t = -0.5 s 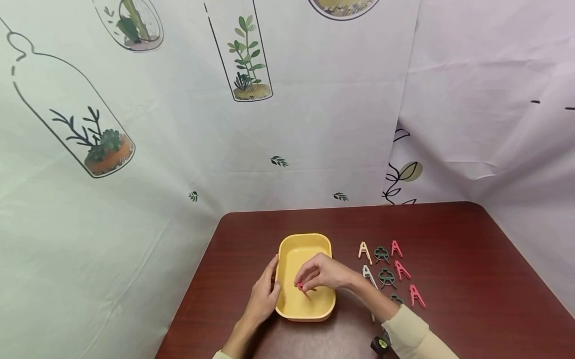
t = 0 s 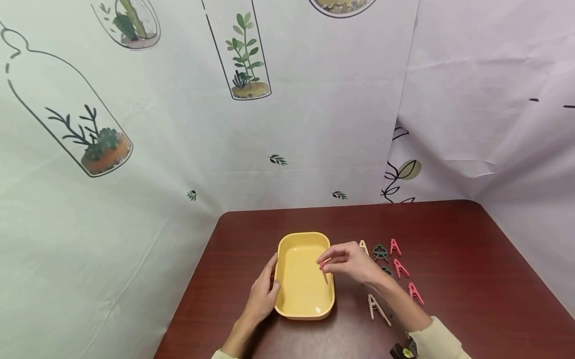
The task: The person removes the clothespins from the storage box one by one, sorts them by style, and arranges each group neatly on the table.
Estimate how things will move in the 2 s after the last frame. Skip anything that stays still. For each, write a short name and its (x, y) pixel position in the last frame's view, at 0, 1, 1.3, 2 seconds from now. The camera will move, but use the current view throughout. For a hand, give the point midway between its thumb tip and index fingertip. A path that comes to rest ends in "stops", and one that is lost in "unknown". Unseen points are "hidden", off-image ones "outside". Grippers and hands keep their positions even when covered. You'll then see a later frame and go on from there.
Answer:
pink plastic clothespin: (323, 270) (410, 292) (414, 302) (423, 320)
right hand: (317, 270) (408, 286) (414, 297) (419, 314)

